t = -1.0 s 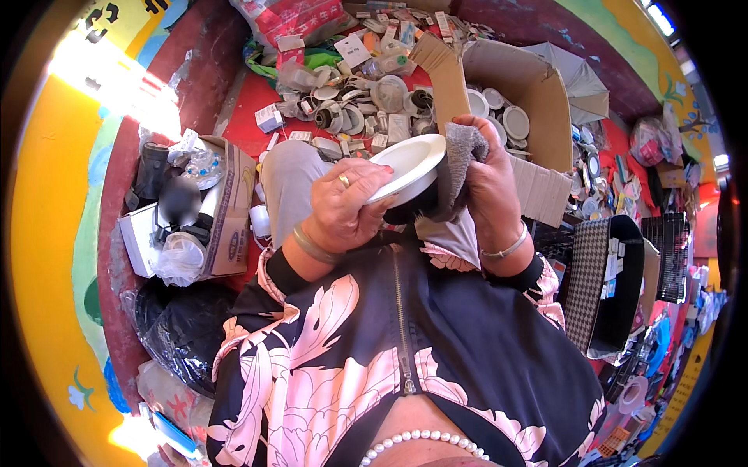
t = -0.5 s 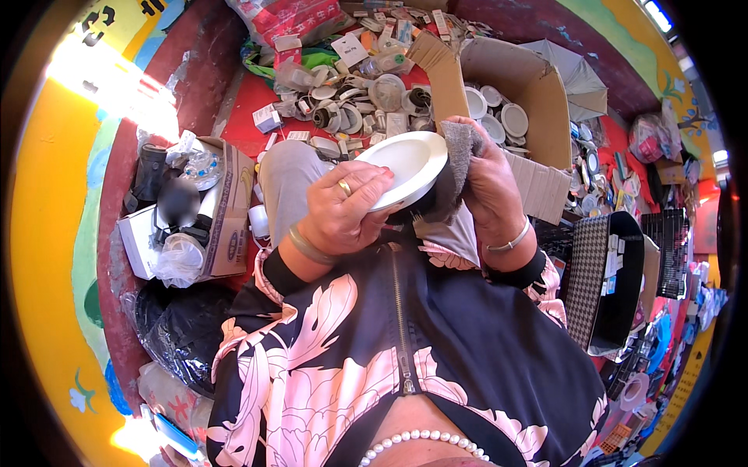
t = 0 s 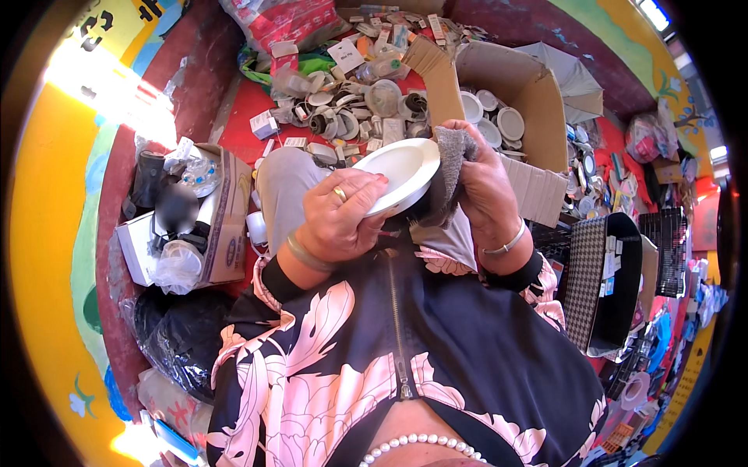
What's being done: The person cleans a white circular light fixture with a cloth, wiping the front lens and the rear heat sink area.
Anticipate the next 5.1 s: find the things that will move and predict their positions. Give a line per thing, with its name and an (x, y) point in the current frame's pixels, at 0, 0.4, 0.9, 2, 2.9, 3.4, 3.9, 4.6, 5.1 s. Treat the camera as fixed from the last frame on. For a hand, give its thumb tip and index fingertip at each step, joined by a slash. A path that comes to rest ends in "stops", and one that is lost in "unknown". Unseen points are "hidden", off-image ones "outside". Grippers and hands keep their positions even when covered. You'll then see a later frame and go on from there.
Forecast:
white round light fixture with black heat sink: (397, 180) (389, 181) (385, 193) (368, 162) (345, 159) (358, 157) (356, 142) (369, 133) (361, 140)
gray cleaning cloth: (449, 172) (447, 169) (501, 153) (512, 167) (439, 196) (389, 139) (383, 193) (393, 196) (444, 170)
left hand: (390, 202)/(385, 183) (376, 197)/(370, 176) (342, 197)/(350, 181) (308, 139)/(339, 141) (290, 148)/(325, 137) (319, 149)/(343, 137) (324, 147)/(346, 138) (322, 139)/(347, 122) (307, 140)/(338, 124)
right hand: (439, 159)/(444, 126) (453, 147)/(448, 122) (538, 129)/(532, 114) (542, 158)/(536, 130) (458, 171)/(450, 156) (420, 164)/(400, 139) (391, 225)/(371, 217) (414, 184)/(396, 158) (471, 149)/(461, 131)

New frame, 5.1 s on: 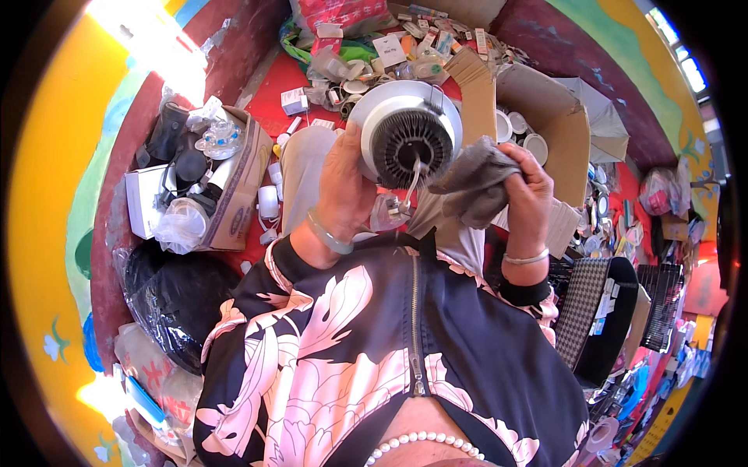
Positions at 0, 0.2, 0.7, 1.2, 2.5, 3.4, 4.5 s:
white round light fixture with black heat sink: (407, 134) (411, 150) (435, 175) (440, 192) (430, 204) (446, 187) (437, 208)
gray cleaning cloth: (477, 181) (498, 192) (479, 200) (469, 210) (467, 199) (492, 198) (481, 206)
left hand: (353, 122)/(387, 113) (351, 133)/(382, 128) (409, 172)/(413, 161) (426, 185)/(427, 175) (440, 173)/(434, 173) (415, 156)/(422, 170) (423, 179)/(419, 190)
right hand: (507, 167)/(501, 148) (522, 172)/(517, 156) (490, 189)/(489, 174) (480, 193)/(481, 175) (478, 191)/(462, 166) (493, 185)/(482, 160) (481, 197)/(463, 168)

